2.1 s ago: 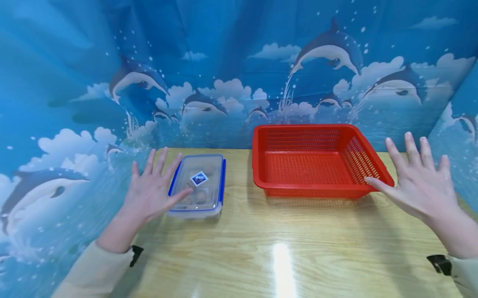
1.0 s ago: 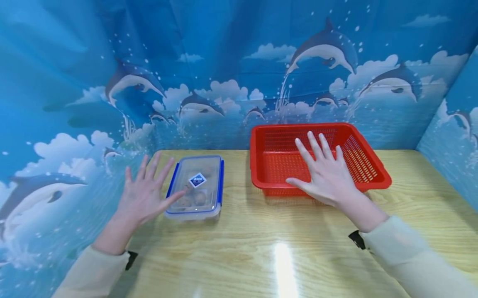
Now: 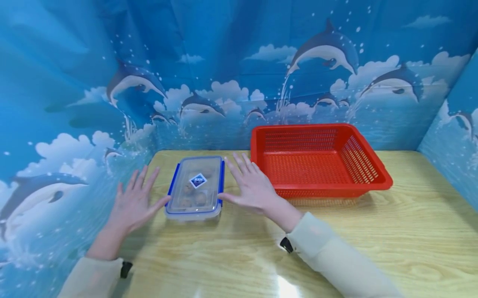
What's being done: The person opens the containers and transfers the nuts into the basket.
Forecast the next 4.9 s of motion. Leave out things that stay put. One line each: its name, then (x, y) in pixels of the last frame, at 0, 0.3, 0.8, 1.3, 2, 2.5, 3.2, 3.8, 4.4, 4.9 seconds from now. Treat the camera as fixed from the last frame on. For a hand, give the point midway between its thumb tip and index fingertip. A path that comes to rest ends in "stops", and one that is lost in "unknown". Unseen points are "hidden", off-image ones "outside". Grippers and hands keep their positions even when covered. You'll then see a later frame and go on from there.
right hand: (221, 176) (205, 178) (206, 178) (212, 178) (216, 176) (217, 178) (217, 177) (219, 177) stops

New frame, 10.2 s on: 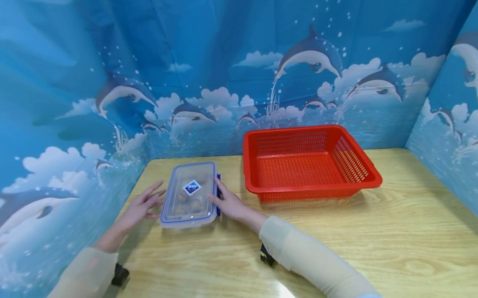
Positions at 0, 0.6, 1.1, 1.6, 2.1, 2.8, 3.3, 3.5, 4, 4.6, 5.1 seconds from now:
clear plastic lid with blue seal: (190, 193) (190, 193) (190, 193) (190, 193) (190, 192) (189, 190) (188, 188) (187, 186) (186, 182) (190, 161) (195, 152)
left hand: (159, 187) (166, 190) (167, 190) (168, 190) (168, 190) (167, 189) (164, 186) (163, 185) (161, 181) (162, 163) (168, 160)
right hand: (211, 185) (211, 185) (211, 185) (212, 185) (212, 185) (211, 182) (209, 183) (208, 182) (208, 176) (217, 155) (224, 151)

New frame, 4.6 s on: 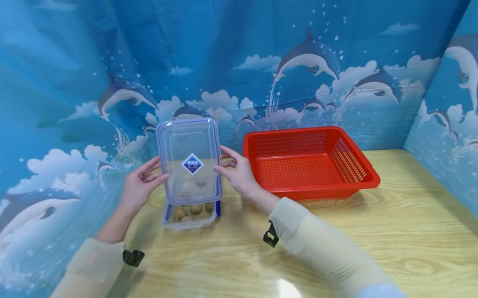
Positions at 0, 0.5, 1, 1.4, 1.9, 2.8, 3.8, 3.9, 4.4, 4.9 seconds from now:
clear plastic lid with blue seal: (190, 162) (195, 153) (198, 156) (199, 163) (205, 167) (204, 168) (216, 182) (219, 186) (231, 203) (236, 226)
left hand: (163, 164) (169, 161) (176, 164) (172, 168) (177, 170) (177, 171) (184, 186) (188, 189) (198, 206) (202, 222)
right hand: (217, 156) (224, 152) (229, 153) (230, 157) (231, 160) (232, 155) (239, 169) (243, 173) (255, 192) (263, 213)

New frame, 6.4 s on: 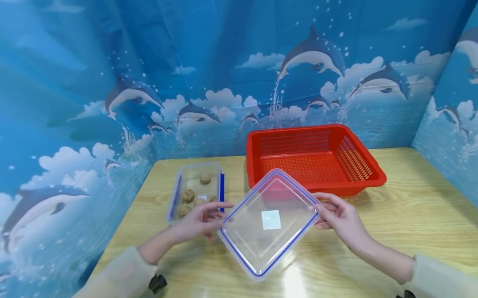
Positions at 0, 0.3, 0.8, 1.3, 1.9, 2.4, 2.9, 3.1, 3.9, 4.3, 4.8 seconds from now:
clear plastic lid with blue seal: (271, 222) (279, 234) (289, 243) (295, 238) (295, 242) stops
left hand: (229, 215) (239, 219) (251, 218) (259, 211) (261, 214) (260, 215) (254, 213) (250, 210) (192, 190) (170, 187) (173, 193)
right hand: (311, 203) (324, 220) (333, 238) (339, 239) (338, 246) (336, 246) (337, 232) (329, 226) (268, 198) (246, 182) (218, 182)

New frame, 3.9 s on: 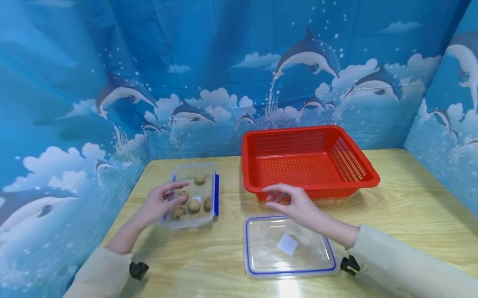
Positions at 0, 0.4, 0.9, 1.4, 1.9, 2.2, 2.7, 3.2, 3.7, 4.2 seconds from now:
walnut: (184, 219) (184, 219) (184, 219) (184, 219) (184, 219) (184, 219) (184, 218) (182, 216) (187, 209) (201, 187)
left hand: (187, 191) (164, 188) (167, 194) stops
right hand: (264, 199) (241, 183) (213, 183) (191, 199) (181, 211) (180, 216) (183, 219) (180, 217) (184, 208) (199, 186)

